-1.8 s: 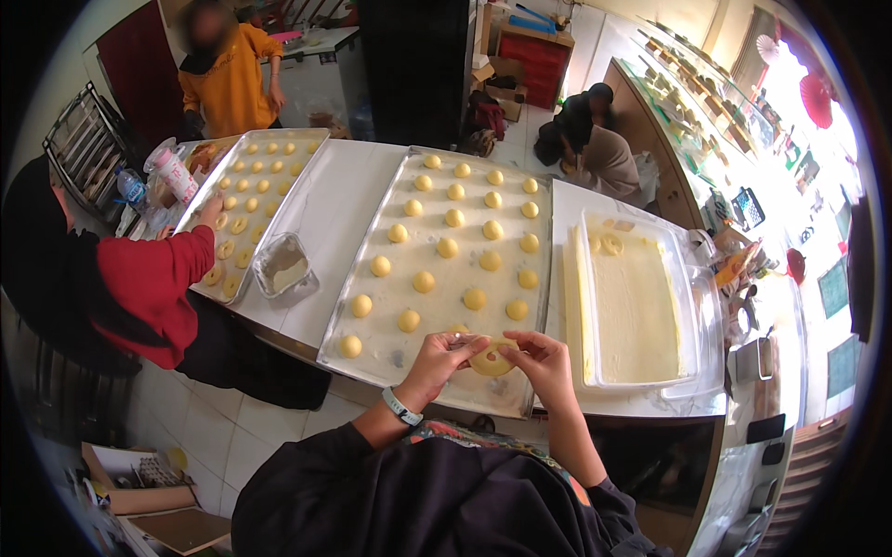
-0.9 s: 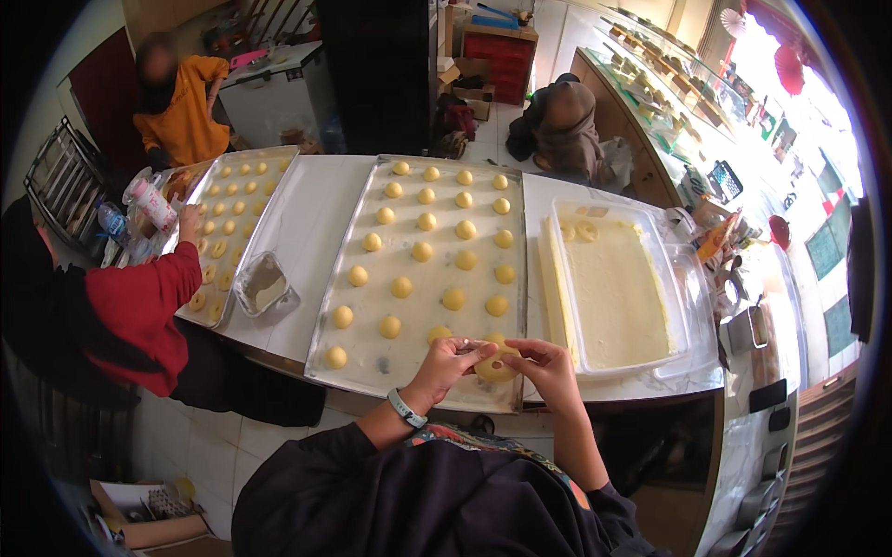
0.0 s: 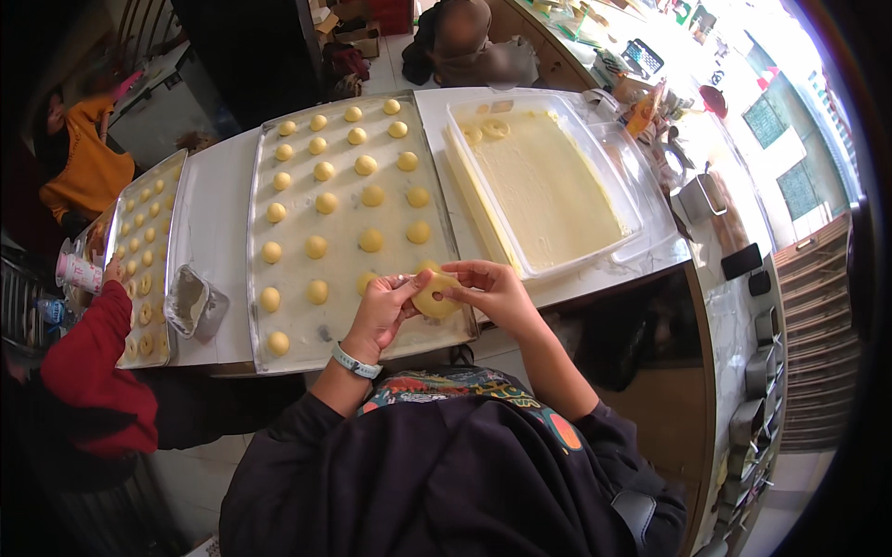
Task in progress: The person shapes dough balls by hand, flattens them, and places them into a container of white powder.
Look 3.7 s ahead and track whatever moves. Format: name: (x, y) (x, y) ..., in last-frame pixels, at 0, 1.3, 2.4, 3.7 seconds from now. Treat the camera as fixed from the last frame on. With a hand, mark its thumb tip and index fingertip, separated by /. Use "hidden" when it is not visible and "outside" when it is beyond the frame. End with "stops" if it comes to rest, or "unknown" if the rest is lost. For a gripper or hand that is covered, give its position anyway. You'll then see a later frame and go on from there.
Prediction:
yellow dough ring: (436, 295) (439, 295) (444, 292) (536, 127)
left hand: (423, 272)/(431, 282) (432, 282)/(437, 281) (430, 271)/(439, 276) (364, 261)/(373, 254)
right hand: (449, 291)/(444, 270) (449, 292)/(445, 273) (459, 284)/(452, 267) (538, 123)/(533, 119)

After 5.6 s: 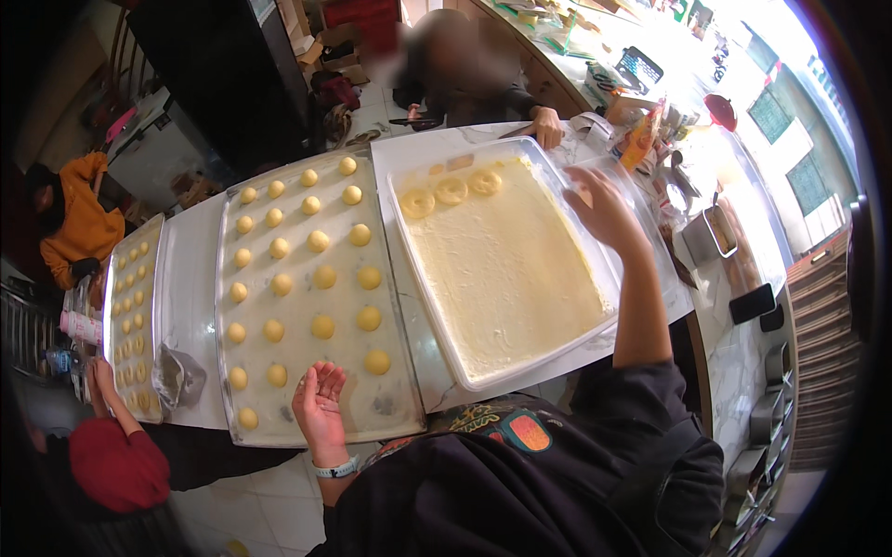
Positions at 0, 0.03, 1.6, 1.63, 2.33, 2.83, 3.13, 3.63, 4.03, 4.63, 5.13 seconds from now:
large clear plastic container: (502, 262) (502, 262) (552, 356) (555, 356) (525, 296) (522, 263) (530, 284) (512, 292) (514, 282) stops
left hand: (309, 370)/(319, 363) (309, 370)/(319, 363) (417, 312)/(449, 316) (421, 315)/(452, 318) (439, 356)/(448, 349) (478, 383)/(486, 366) (400, 342)/(412, 334) (431, 362)/(414, 329) (442, 380)/(427, 337) (200, 435)/(206, 424) (195, 441)/(206, 429)
right hand: (569, 195)/(570, 173) (578, 208)/(584, 184) (668, 373)/(654, 356) (674, 367)/(659, 351) (661, 242)/(633, 233) (595, 322)/(597, 292) (618, 308)/(603, 285) (617, 293)/(606, 288) (649, 306)/(652, 293) (174, 381)/(167, 375) (199, 378)/(200, 375)

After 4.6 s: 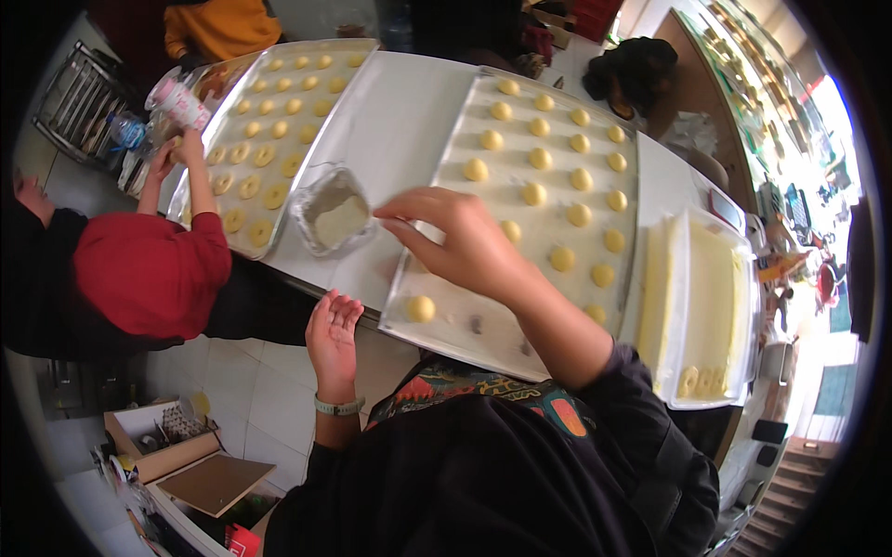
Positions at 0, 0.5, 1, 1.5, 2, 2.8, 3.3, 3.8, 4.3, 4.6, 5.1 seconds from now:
yellow dough piece: (420, 308) (420, 308) (420, 305) (421, 304) (418, 308) (418, 306) (487, 286) (555, 310) (575, 329) (582, 343) (570, 343)
left hand: (323, 301)/(334, 290) (301, 305)/(325, 296) (324, 259)/(382, 256) (311, 285)/(355, 276) (313, 288)/(348, 278) (357, 310)/(386, 325) (475, 287)/(485, 284) (547, 309)/(550, 300) (563, 313)/(569, 300) (575, 327)/(581, 317) (572, 325)/(575, 324)
right hand: (397, 229)/(386, 216) (352, 232)/(351, 230) (417, 349)/(419, 299) (408, 352)/(411, 302) (428, 326)/(422, 293) (429, 326)/(429, 306) (475, 316)/(492, 294) (564, 319)/(569, 304) (589, 343)/(595, 325) (594, 353)/(601, 335) (581, 340)/(585, 321)

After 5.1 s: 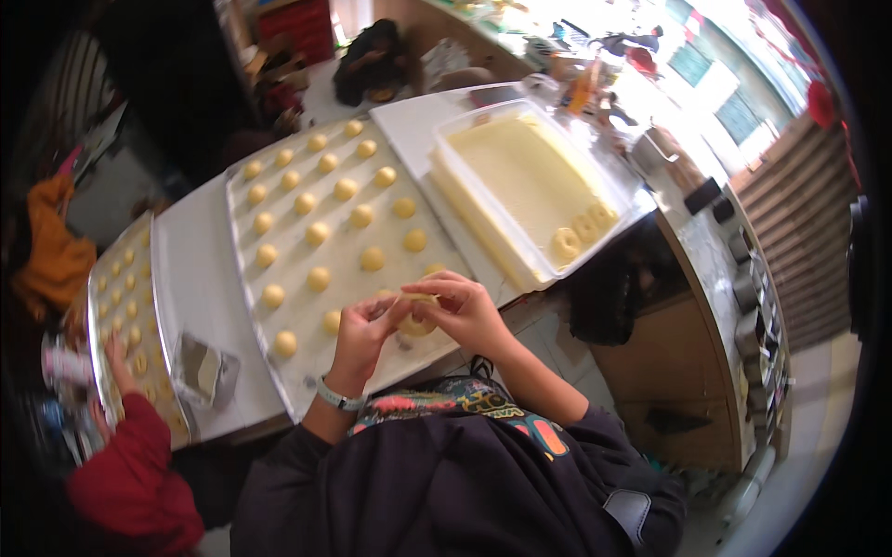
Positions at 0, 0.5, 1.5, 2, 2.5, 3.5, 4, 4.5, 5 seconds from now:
yellow dough piece: (415, 316) (401, 301) (492, 275) (524, 256) (542, 234) (534, 263) (531, 265) (547, 251) (547, 251)
left hand: (402, 303)/(410, 299) (378, 292)/(386, 289) (474, 256)/(480, 260) (514, 241)/(511, 244) (466, 236)/(464, 230) (420, 306)/(428, 301) (415, 302)/(424, 298) (271, 340)/(267, 332) (194, 366)/(194, 366)
right hand: (417, 307)/(409, 291) (413, 288)/(403, 275) (500, 266)/(488, 252) (533, 244)/(520, 226) (547, 234)/(531, 228) (550, 253)/(541, 260) (548, 257)/(539, 265) (549, 209)/(536, 205) (484, 248)/(470, 241)

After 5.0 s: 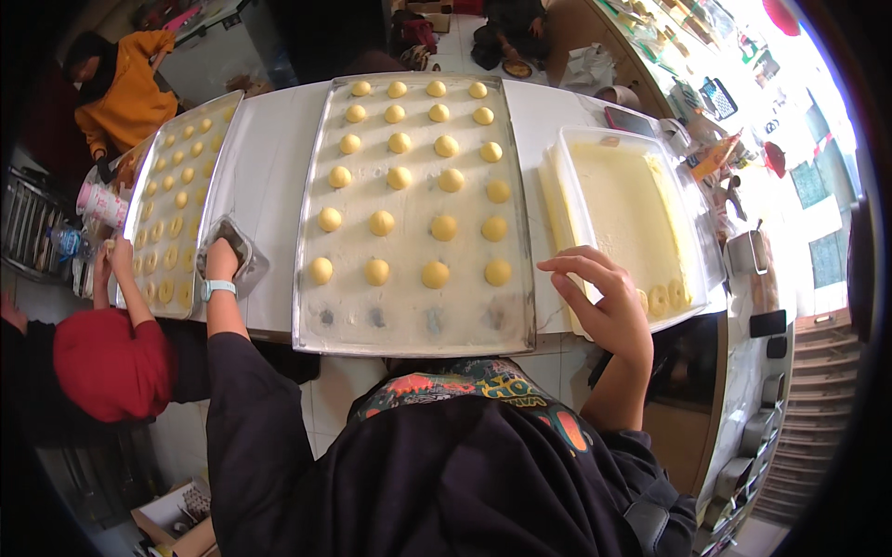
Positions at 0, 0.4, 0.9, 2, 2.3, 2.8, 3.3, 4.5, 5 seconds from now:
left hand: (226, 249)/(226, 248) (224, 247)/(222, 250) (348, 246)/(351, 220) (401, 279)/(407, 269) (395, 279)/(403, 274) (395, 284)/(403, 282) (402, 291)/(409, 289) (482, 266)/(488, 266) (489, 273)/(491, 257)
right hand: (561, 279)/(550, 265) (565, 287)/(555, 272) (502, 279)/(483, 270) (471, 299)/(490, 257) (472, 301)/(490, 258) (517, 284)/(509, 265) (504, 288)/(500, 276) (502, 273)/(509, 251) (522, 274)/(527, 254)

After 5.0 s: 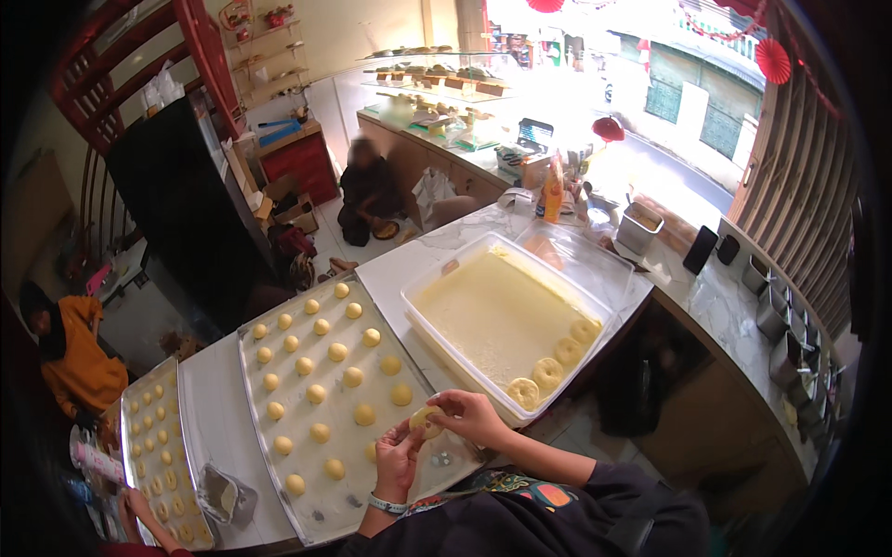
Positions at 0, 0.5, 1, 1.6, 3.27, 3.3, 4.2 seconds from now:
yellow dough piece: (426, 422) (405, 441) (380, 461) (383, 453) (484, 416) (486, 415) (491, 363)
left hand: (412, 428)/(409, 416) (396, 441)/(397, 429) (368, 460)/(374, 453) (370, 451)/(374, 443) (471, 404)/(477, 404) (473, 404)/(479, 403) (404, 434)/(405, 424)
right hand: (432, 416)/(429, 400) (412, 441)/(402, 427) (385, 459)/(376, 445) (388, 445)/(383, 434) (493, 406)/(485, 391) (494, 407)/(487, 391) (494, 360)/(482, 357)

